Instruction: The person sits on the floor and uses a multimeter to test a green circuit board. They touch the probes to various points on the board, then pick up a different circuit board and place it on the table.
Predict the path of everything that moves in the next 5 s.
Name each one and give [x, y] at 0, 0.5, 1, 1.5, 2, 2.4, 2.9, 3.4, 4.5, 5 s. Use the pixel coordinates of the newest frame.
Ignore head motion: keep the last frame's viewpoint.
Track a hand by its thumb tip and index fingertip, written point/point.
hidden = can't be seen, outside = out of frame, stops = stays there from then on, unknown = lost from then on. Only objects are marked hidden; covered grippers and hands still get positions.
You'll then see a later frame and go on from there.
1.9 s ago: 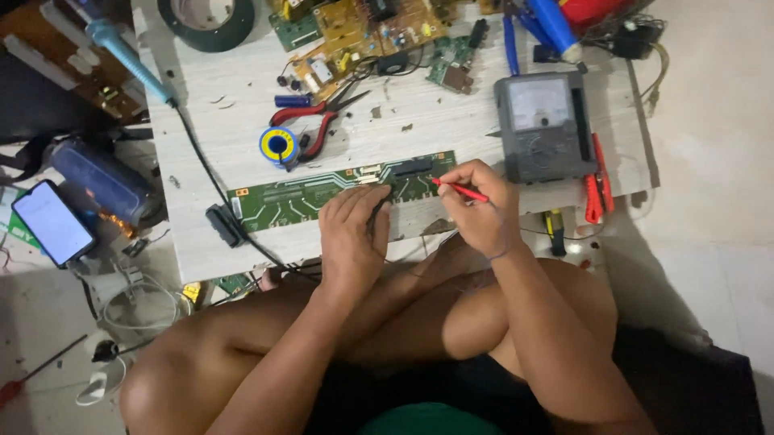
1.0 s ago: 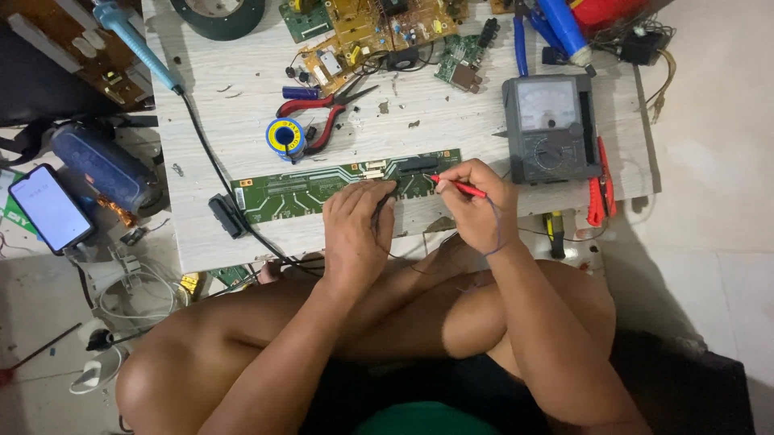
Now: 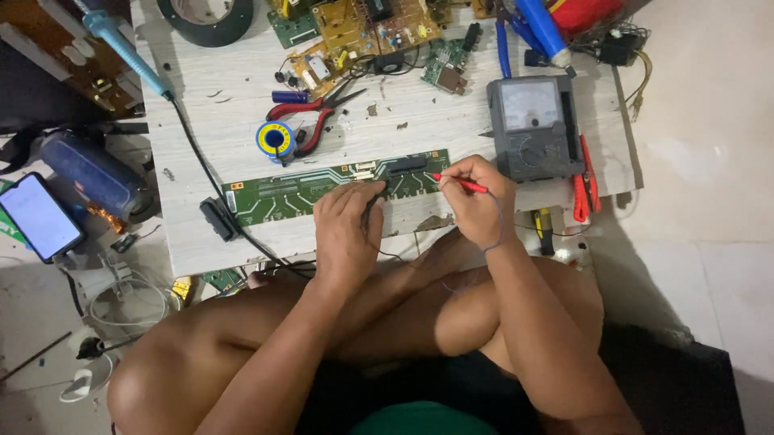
left hand: [381, 200]/[383, 187] [381, 201]/[383, 188] [392, 201]/[394, 186] [393, 196]/[395, 185] [401, 195]/[405, 181] [401, 194]/[404, 181] [400, 196]/[402, 185] [402, 195]/[404, 184] [399, 197]/[405, 185] [405, 201]/[408, 188]

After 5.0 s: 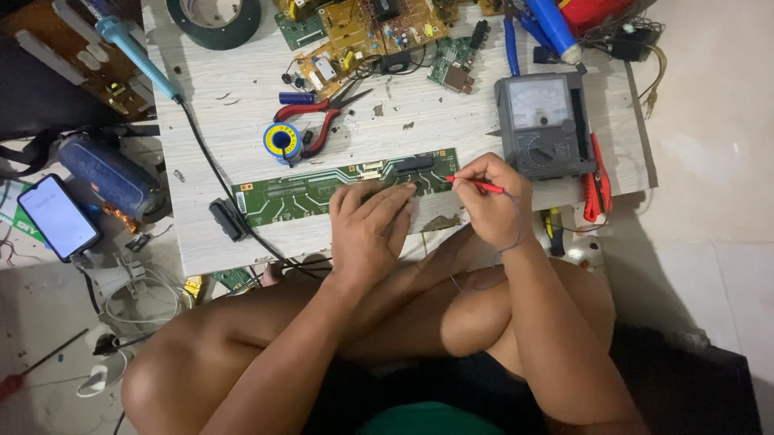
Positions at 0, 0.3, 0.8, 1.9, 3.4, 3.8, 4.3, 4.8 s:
red multimeter probe: [476, 185] [467, 194] [464, 194] [464, 190] [465, 188] [468, 196] [455, 234] hidden
black multimeter probe: hidden hidden hidden hidden hidden [394, 202] [413, 230] [420, 294]
left hand: [412, 203]/[415, 190] [408, 203]/[413, 187] [409, 200]/[411, 184] [407, 200]/[411, 185] [407, 197]/[414, 182] [407, 207]/[407, 192] [411, 250]/[416, 232] [403, 263]/[401, 235]
right hand: [460, 180]/[458, 179] [454, 194]/[448, 192] [451, 195]/[448, 193] [450, 191]/[446, 187] [453, 188]/[449, 185] [448, 185]/[437, 178] [441, 245]/[429, 234] [446, 300]/[428, 310]

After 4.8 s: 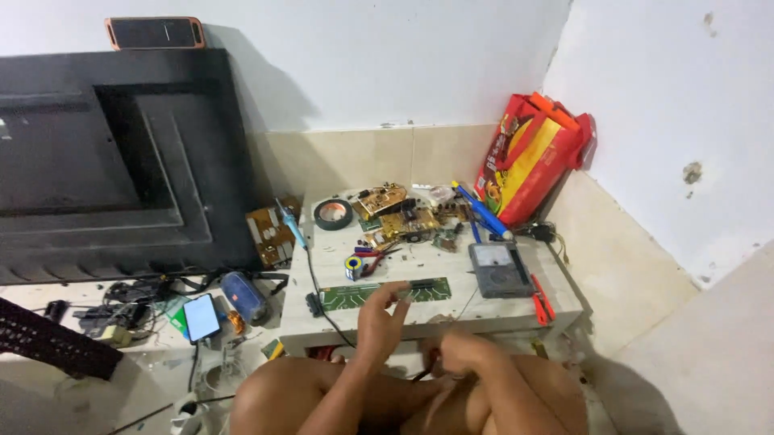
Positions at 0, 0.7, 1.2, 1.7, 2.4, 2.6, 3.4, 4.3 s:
rectangular green and tan circuit board with wires: [408, 222] [408, 222] [426, 214] [413, 172] [409, 225] [406, 239] [408, 256] [400, 234]
black multimeter probe: [426, 369] hidden hidden [400, 351] [406, 346] [407, 342] [386, 344] hidden
left hand: [408, 300]/[408, 286] [435, 242]/[432, 229] [442, 225]/[431, 205] [423, 189]/[397, 143] [415, 237]/[379, 213] [409, 257]/[367, 228] [397, 279]/[379, 258] [384, 256]/[369, 240]
right hand: [441, 362]/[429, 370] [416, 348]/[404, 354] [421, 348]/[400, 350] [425, 339]/[410, 340] [430, 324]/[422, 327] [427, 312]/[419, 314] [440, 305]/[436, 302] [439, 248]/[442, 241]

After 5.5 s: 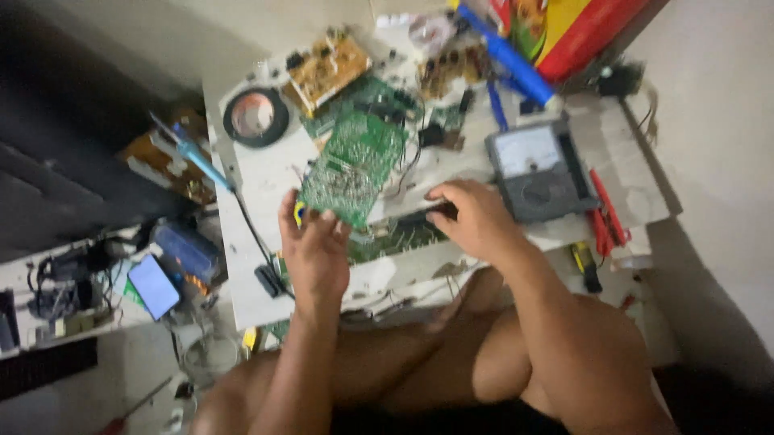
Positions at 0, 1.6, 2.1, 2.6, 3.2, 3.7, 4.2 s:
long narrow green circuit board: [369, 242] hidden hidden hidden [384, 50] [323, 45] [330, 56]
rectangular green and tan circuit board with wires: [353, 168] [352, 165] [373, 203] [396, 195] stops
left hand: [328, 216]/[293, 192] [323, 211]/[333, 206] [355, 215]/[344, 184] [372, 219]/[356, 194] [363, 236]/[344, 201] [365, 231]/[351, 198] [371, 230]/[356, 198]
right hand: [435, 214]/[432, 199] [485, 150]/[476, 131] unknown

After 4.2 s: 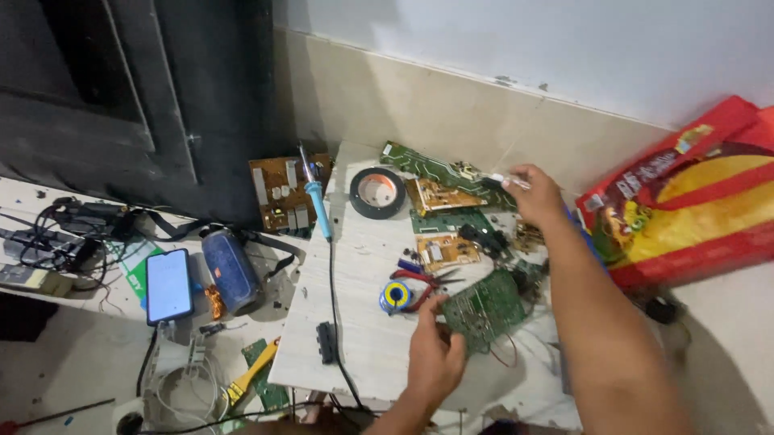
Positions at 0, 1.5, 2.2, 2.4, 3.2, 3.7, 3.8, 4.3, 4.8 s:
rectangular green and tan circuit board with wires: [484, 311] [466, 350] [475, 362] [471, 361] [473, 359] [479, 370] [478, 368] [472, 361] [470, 356]
left hand: [454, 332]/[447, 296] [453, 391]/[421, 349] [456, 413]/[427, 369] [459, 409]/[429, 370] [449, 407]/[427, 365] [464, 432]/[444, 398] [467, 430]/[444, 396] [453, 396]/[454, 385] [477, 387]/[475, 383]
right hand: [506, 182]/[511, 173] [509, 369]/[513, 341] [542, 342]/[546, 340] [535, 344]/[538, 335] [536, 367]/[547, 342] [524, 364]/[524, 342] [522, 363]/[522, 341] [524, 381]/[535, 349] [510, 391]/[509, 363]

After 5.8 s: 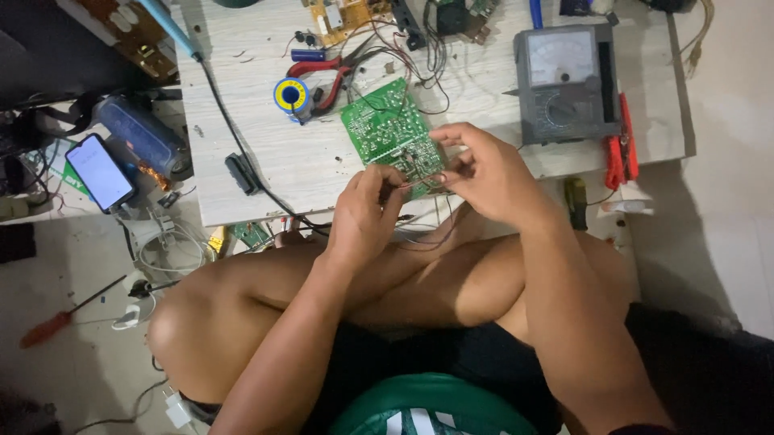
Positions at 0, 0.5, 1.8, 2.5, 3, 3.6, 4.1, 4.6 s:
light blue soldering iron: [167, 22] [167, 22] [167, 22] [167, 22] outside outside [371, 219] [387, 206]
left hand: [400, 189]/[394, 183] [404, 189]/[398, 179] [395, 182]/[389, 157] [309, 116]/[294, 101] outside/[182, 35] [120, 16]/[135, 21] [391, 262]/[382, 224] [237, 200]/[230, 184]
right hand: [441, 178]/[437, 137] [423, 152]/[434, 156] [414, 173]/[413, 165] [424, 157]/[429, 165] [442, 119]/[440, 119] [445, 133]/[445, 123] [372, 242]/[352, 221] [397, 217]/[390, 227]

